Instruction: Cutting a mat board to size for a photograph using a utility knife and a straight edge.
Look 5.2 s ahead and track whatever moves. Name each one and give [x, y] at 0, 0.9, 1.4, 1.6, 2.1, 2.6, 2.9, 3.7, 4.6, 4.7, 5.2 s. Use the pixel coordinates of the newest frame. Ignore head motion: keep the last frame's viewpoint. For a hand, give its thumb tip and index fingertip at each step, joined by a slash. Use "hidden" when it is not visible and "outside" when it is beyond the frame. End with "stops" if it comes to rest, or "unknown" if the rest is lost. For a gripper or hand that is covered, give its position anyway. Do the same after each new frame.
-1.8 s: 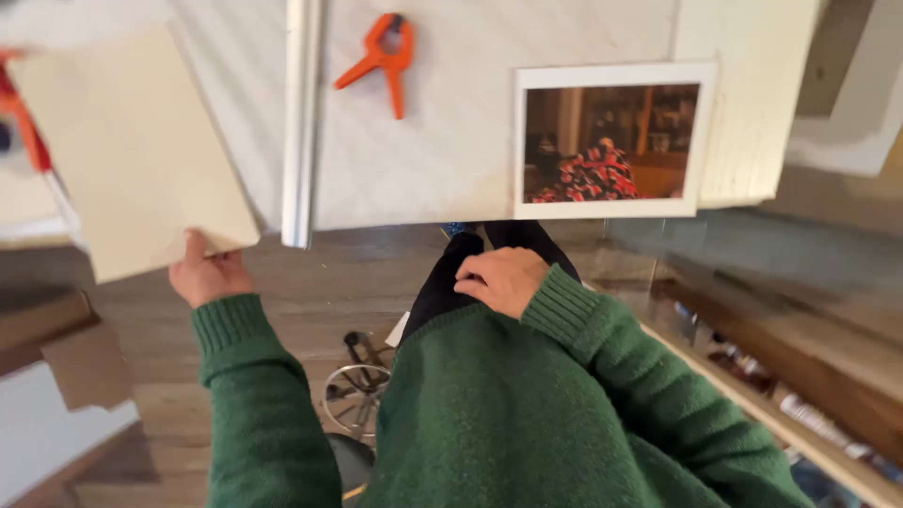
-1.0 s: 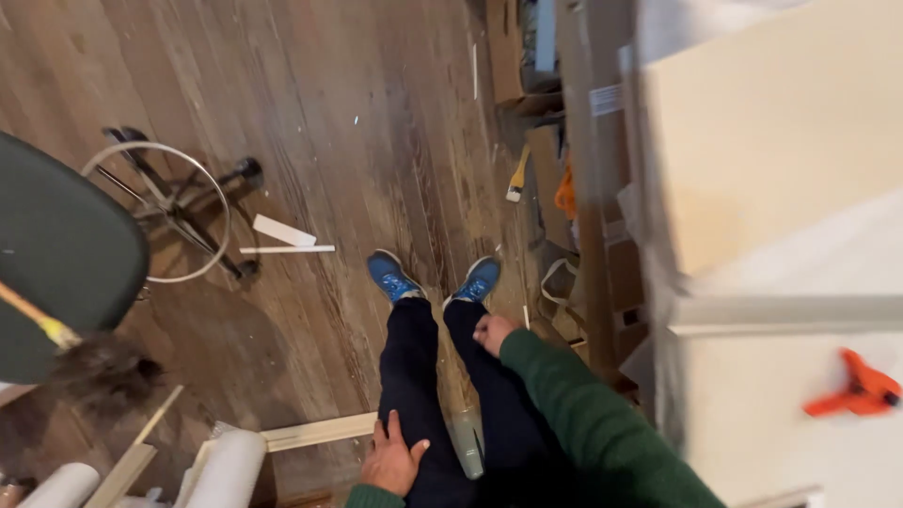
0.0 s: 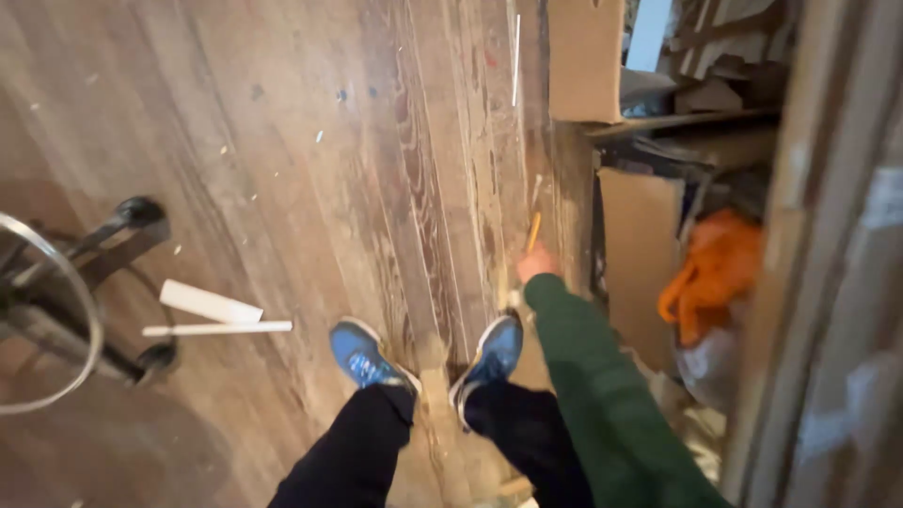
flat brush with yellow wooden handle: [529, 254] outside outside outside outside outside outside outside outside outside outside
right hand: [520, 256]/[530, 255] outside outside outside [425, 490]/[447, 478] [423, 483]/[442, 463] [497, 493]/[512, 484] [497, 472]/[528, 466] [518, 481]/[547, 478] [522, 476]/[551, 473] [449, 503]/[470, 472]

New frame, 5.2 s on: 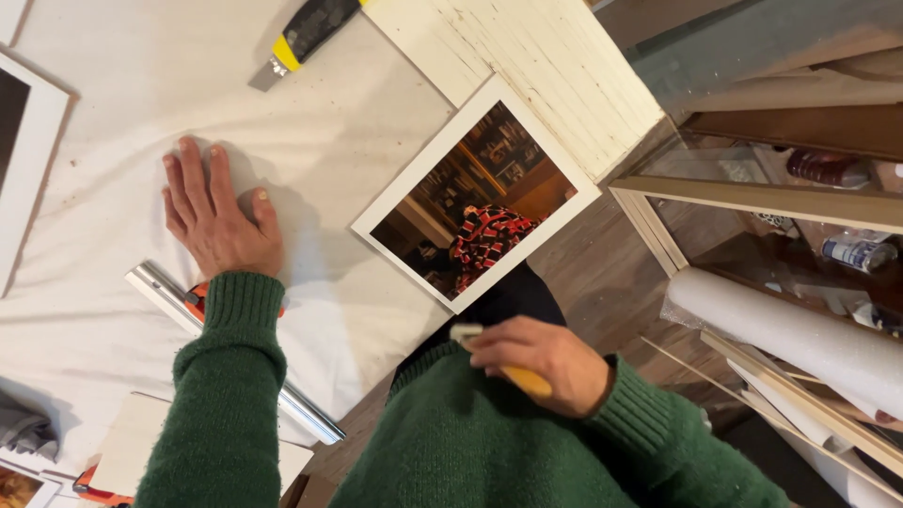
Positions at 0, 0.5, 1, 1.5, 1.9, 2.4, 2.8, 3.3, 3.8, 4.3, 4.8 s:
flat brush with yellow wooden handle: [501, 361] [560, 310] [475, 282] [444, 237] [440, 186] [387, 245] [371, 259] [347, 390] [410, 304] [488, 247] [488, 404]
left hand: [259, 191]/[216, 147] [259, 190]/[216, 146] [262, 198]/[219, 156] [265, 200]/[222, 158] [268, 202]/[227, 159] [271, 207]/[232, 166] [267, 203]/[228, 163] [263, 197]/[223, 156] [265, 194]/[225, 155] [265, 187]/[224, 148] [262, 186]/[219, 145]
right hand: [525, 354]/[488, 341] [537, 337]/[518, 321] [497, 285]/[475, 270] [473, 263]/[436, 245] [458, 230]/[428, 209] [419, 261]/[389, 247] [412, 270]/[387, 264] [397, 363]/[360, 360] [449, 317]/[421, 314] [508, 267]/[489, 264] [520, 374]/[505, 369]

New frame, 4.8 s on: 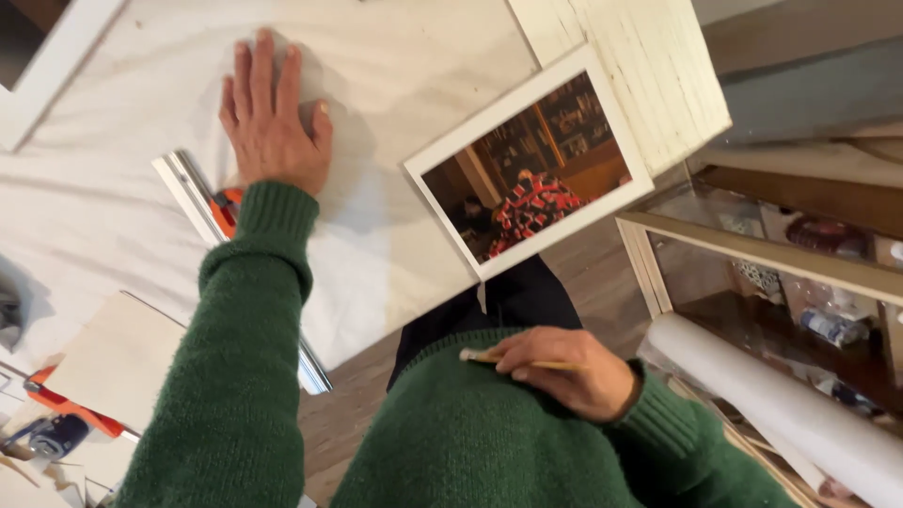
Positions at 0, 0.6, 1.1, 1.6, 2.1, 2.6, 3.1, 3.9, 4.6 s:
beige mat board sheet: [121, 358] [121, 358] [121, 358] [198, 324] [60, 394] [115, 297] [72, 302] [409, 365] [476, 391]
flat brush with yellow wooden handle: [519, 361] [658, 310] [522, 331] [346, 241] stops
left hand: [317, 103]/[290, 47] [376, 190]/[353, 160] [337, 371]/[290, 373] [240, 408]/[261, 389] [93, 470]/[80, 457] [182, 377]/[174, 366] [172, 389]/[167, 375] [291, 396]/[319, 365] [326, 315]/[388, 267]
right hand: [536, 350]/[521, 343] [661, 296]/[651, 292] [525, 311]/[523, 296] [442, 287]/[449, 260] [499, 319]/[497, 306] [496, 328]/[496, 313] [497, 332]/[498, 317] [527, 317]/[508, 286] [589, 332]/[573, 303]

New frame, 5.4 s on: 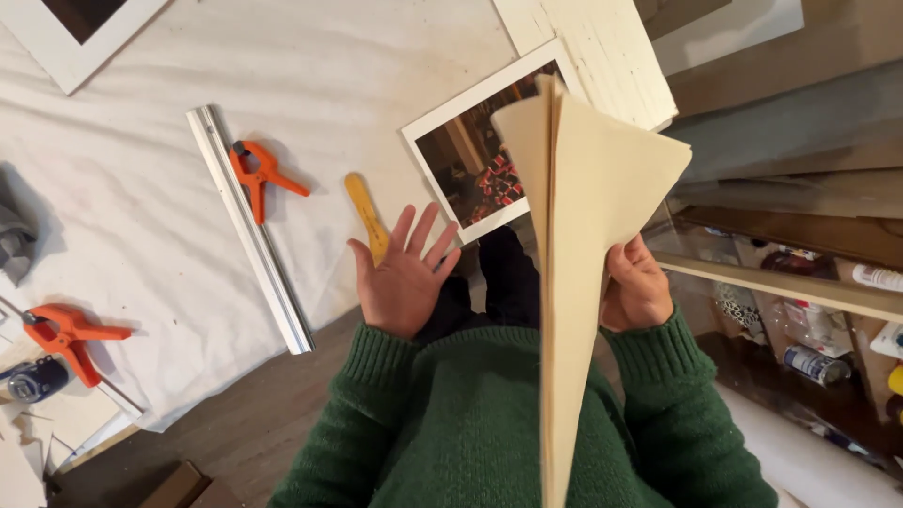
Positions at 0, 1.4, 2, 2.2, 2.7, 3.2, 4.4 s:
beige mat board sheet: [581, 240] [491, 223] [483, 218] [479, 214] [403, 72] [446, 179] [448, 162]
left hand: [348, 238]/[418, 208] [402, 238]/[408, 218] [404, 227]/[409, 206] [396, 210]/[403, 190] [313, 113]/[312, 90] [387, 237]/[380, 216] [351, 218]/[350, 222]
right hand: [609, 248]/[594, 215] [594, 167]/[589, 138] [582, 168]/[576, 149] [583, 203]/[575, 185] [515, 178]/[505, 167] [548, 207]/[545, 214] [552, 203]/[551, 209]

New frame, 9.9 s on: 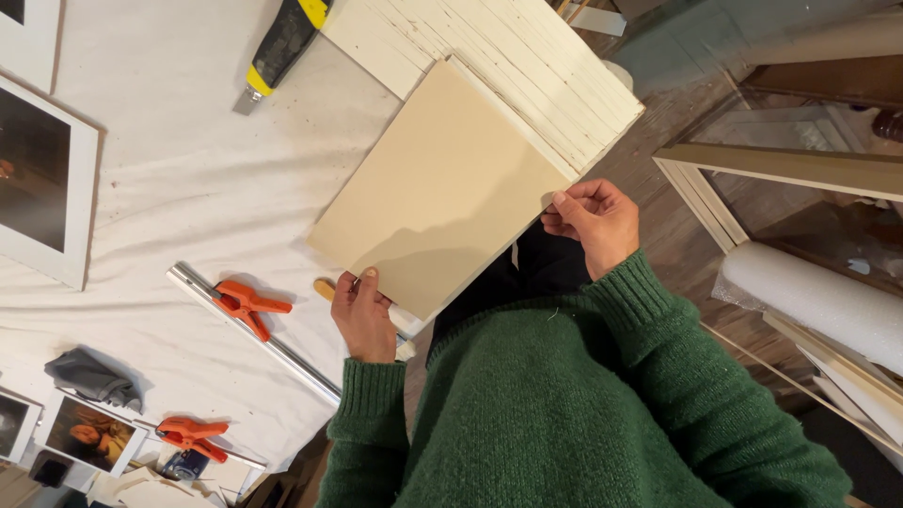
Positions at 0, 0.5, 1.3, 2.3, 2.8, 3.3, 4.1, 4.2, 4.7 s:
beige mat board sheet: [437, 188] [440, 190] [411, 192] stops
aluminum straight edge: [261, 339] [261, 339] [268, 329] [570, 268] [412, 187] [498, 146] [437, 85] [435, 88] [435, 75]
black and yellow utility knife: [285, 41] [285, 41] [285, 41] [285, 41] [285, 41] [285, 41] [267, 175] [355, 198] [582, 219]
left hand: [368, 271]/[370, 266] [350, 282]/[350, 273] [304, 344]/[267, 352] [489, 319]/[459, 287] [457, 214]/[443, 191] [291, 43]/outside [290, 208]/[257, 183] [355, 221]/[338, 196] [536, 214]/[540, 171]
right hand: [562, 195]/[566, 195] [565, 201]/[567, 201] [554, 275]/[557, 267] [532, 269]/[510, 236] [550, 286]/[536, 275] [601, 247]/[588, 245] [563, 195]/[558, 199] [571, 203]/[567, 203] [577, 264]/[589, 214]

